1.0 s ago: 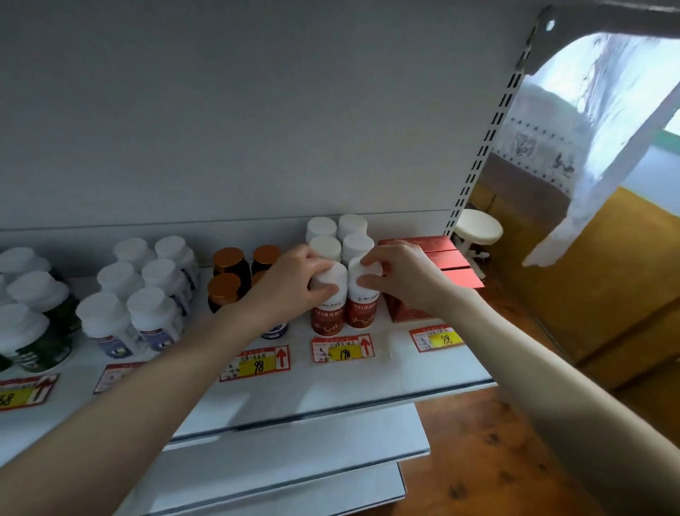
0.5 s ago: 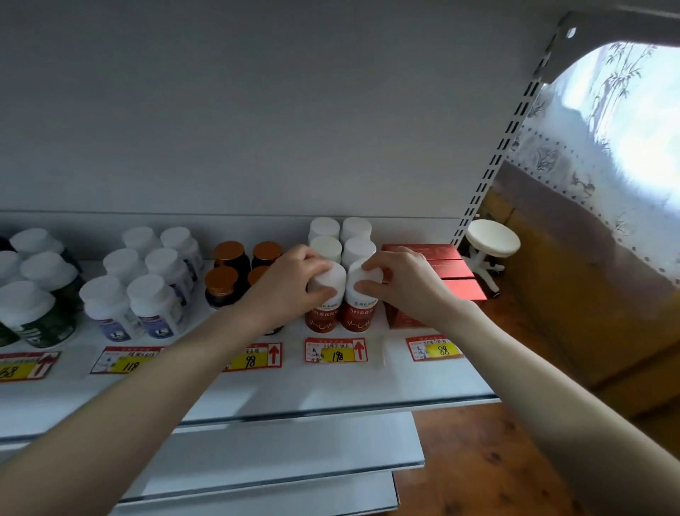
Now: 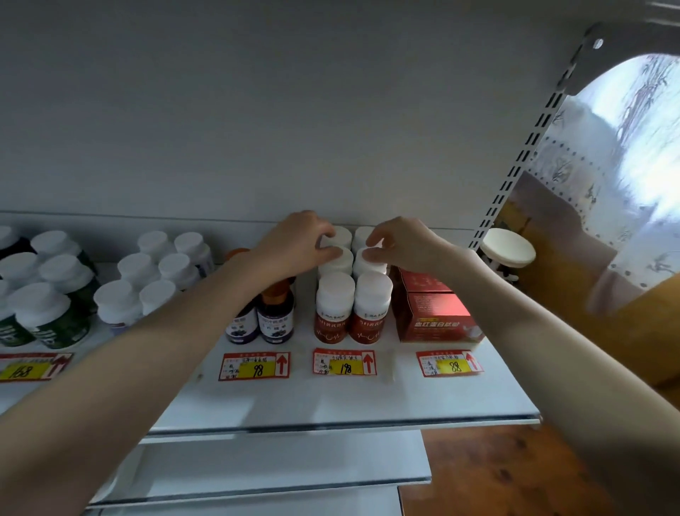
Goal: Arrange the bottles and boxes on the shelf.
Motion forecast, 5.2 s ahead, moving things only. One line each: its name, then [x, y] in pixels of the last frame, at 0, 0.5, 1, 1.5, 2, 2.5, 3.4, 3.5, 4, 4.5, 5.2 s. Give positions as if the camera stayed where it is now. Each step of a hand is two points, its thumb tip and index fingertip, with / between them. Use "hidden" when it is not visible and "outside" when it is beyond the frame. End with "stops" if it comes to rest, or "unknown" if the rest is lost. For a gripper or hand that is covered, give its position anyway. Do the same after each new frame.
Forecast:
left hand: [341, 249]/[332, 232] [348, 259]/[324, 257] [335, 237]/[338, 223] [332, 255]/[329, 240] [348, 322]/[323, 264] [349, 324]/[334, 271] [347, 328]/[326, 276] [347, 329]/[325, 277] [346, 329]/[319, 284] [379, 344]/[367, 298] [447, 327]/[421, 279]
right hand: [362, 253]/[365, 244] [360, 265]/[361, 252] [364, 235]/[366, 226] [379, 255]/[381, 241] [369, 318]/[375, 249] [371, 319]/[375, 249] [374, 320]/[372, 250] [375, 319]/[373, 250] [383, 299]/[384, 255] [424, 339]/[422, 312] [512, 324]/[514, 286]

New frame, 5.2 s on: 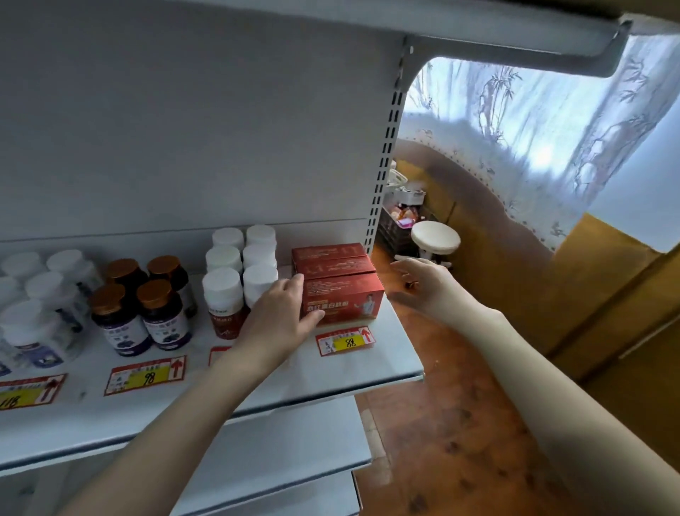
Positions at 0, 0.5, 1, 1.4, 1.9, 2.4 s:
left hand: [325, 304]/[302, 264] [330, 310]/[302, 264] [324, 303]/[304, 264] [319, 261]/[304, 242] [318, 262]/[311, 267] [321, 262]/[311, 262]
right hand: [384, 293]/[387, 260] [368, 306]/[356, 263] [370, 298]/[360, 265] [364, 263]/[361, 240] [360, 258]/[356, 252] [359, 260]/[356, 248]

